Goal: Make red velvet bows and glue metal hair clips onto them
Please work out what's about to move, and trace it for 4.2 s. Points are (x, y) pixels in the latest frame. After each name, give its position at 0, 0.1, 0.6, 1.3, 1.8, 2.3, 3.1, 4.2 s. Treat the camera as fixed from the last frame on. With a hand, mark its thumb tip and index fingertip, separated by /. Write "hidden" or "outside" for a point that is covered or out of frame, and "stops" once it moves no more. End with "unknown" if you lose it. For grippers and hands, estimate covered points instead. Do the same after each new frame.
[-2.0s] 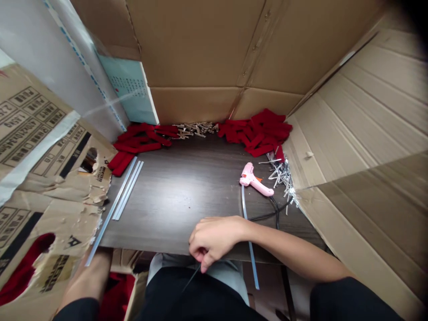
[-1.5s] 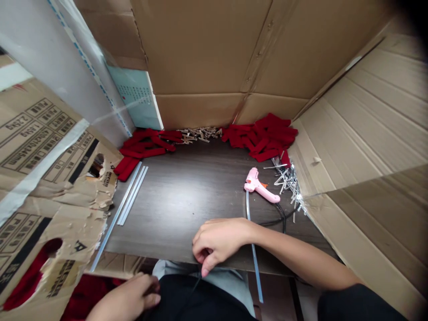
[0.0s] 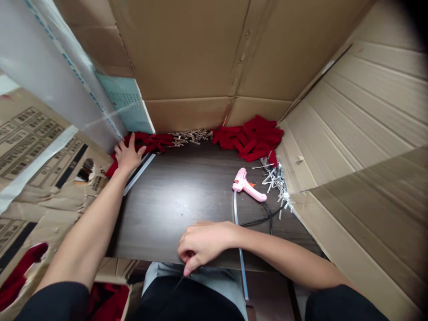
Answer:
bunch of red velvet strips: (115, 164) (116, 161) (116, 156) (247, 140) (247, 140) (247, 140) (247, 140) hidden
bunch of red velvet strips: (152, 142) (152, 142) (152, 142) (152, 142) (159, 137) (162, 139) (215, 103) (218, 134)
black cable: (181, 280) (181, 278) (181, 276) (188, 270) (190, 262) (191, 260) (190, 264) (194, 255)
left hand: (146, 146)/(135, 135) (146, 146)/(138, 140) (141, 145)/(134, 144) (211, 132)/(209, 116) (156, 140)/(149, 132) (160, 140)/(158, 133) (210, 113)/(197, 109) (137, 138)/(132, 133)
right hand: (183, 279)/(194, 263) (183, 278)/(194, 262) (182, 275)/(192, 260) (183, 267)/(192, 257) (181, 261)/(191, 255) (182, 260)/(191, 254) (181, 258)/(189, 253) (181, 255)/(189, 251)

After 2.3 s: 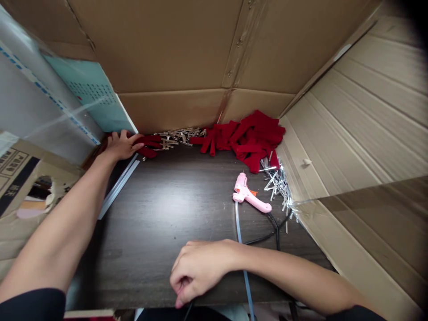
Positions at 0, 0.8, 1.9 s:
bunch of red velvet strips: (144, 144) (207, 101) (213, 138)
black cable: (189, 309) (188, 316) (192, 301)
left hand: (144, 143)/(141, 135) (203, 112)/(186, 107) (111, 144)/(105, 139)

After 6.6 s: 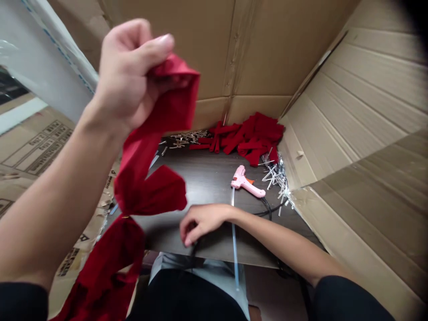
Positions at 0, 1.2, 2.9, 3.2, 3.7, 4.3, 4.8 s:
large red velvet bow: (137, 178) (198, 177) (146, 113) (154, 157) (173, 179) (180, 181) (185, 180)
narrow red velvet strip: hidden hidden hidden hidden (231, 143) (203, 158) (207, 176)
black cable: (193, 252) hidden (194, 223) stops
left hand: (177, 24)/(183, 33) (194, 163)/(204, 153) unknown
right hand: (187, 247)/(185, 241) (199, 153)/(193, 160) (164, 182)/(160, 168) (166, 225)/(161, 224) (234, 147)/(227, 139) (206, 165)/(210, 152) (208, 178)/(213, 178)

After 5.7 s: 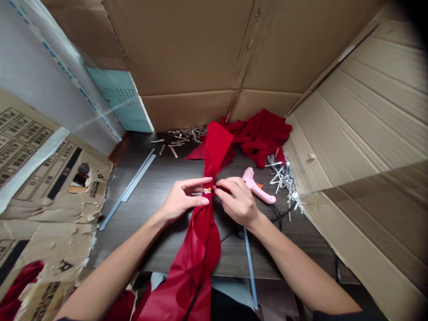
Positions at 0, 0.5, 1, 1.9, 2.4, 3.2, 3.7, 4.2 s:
narrow red velvet strip: (213, 187) (216, 186) (210, 190) (210, 191) (212, 191) (208, 191) (207, 195) (206, 197)
left hand: (208, 204)/(210, 179) (203, 200)/(205, 179) (212, 204)/(214, 180) (214, 204)/(214, 181) (215, 204)/(214, 181) (213, 202)/(213, 180) (214, 204)/(215, 183) (217, 205)/(220, 185)
right hand: (221, 193)/(212, 194) (217, 187)/(218, 190) (210, 190)/(207, 186) (210, 190)/(207, 192) (210, 191)/(208, 192) (212, 189)/(213, 191) (213, 191)/(212, 192) (206, 194)/(209, 189)

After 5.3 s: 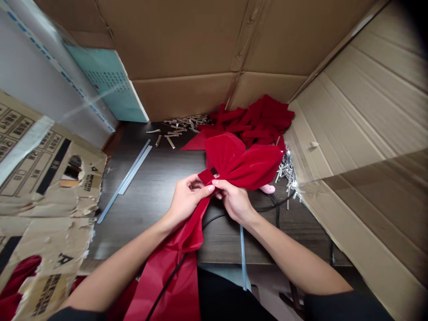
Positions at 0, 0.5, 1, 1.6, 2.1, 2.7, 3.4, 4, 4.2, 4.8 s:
large red velvet bow: (211, 181) (212, 180) (213, 180) (217, 181) (202, 178) (200, 182) (198, 186) (199, 188) (199, 189) (203, 188)
narrow red velvet strip: (206, 177) (205, 176) (206, 181) (214, 188) (202, 180) (209, 183) (208, 187) stops
left hand: (218, 188)/(213, 185) (216, 186)/(209, 187) (212, 184)/(202, 185) (214, 185)/(209, 189) (209, 183)/(202, 177) (204, 185)/(204, 178) (204, 193)/(208, 187) (205, 194)/(203, 187) stops

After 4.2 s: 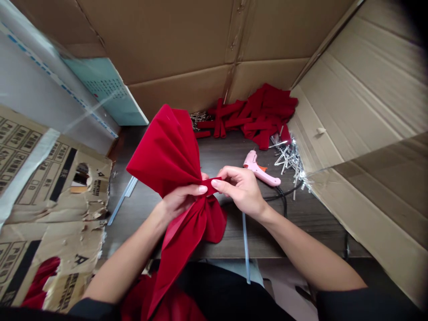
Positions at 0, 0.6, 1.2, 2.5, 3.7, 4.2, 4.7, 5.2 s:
large red velvet bow: (199, 187) (203, 186) (203, 186) (202, 178) (200, 187) stops
left hand: (207, 190)/(202, 186) (205, 190)/(204, 186) (201, 187)/(205, 179) (209, 185)/(202, 183) (211, 194)/(210, 186) (207, 183)/(205, 183) (204, 180)/(203, 189) (209, 180)/(207, 184)

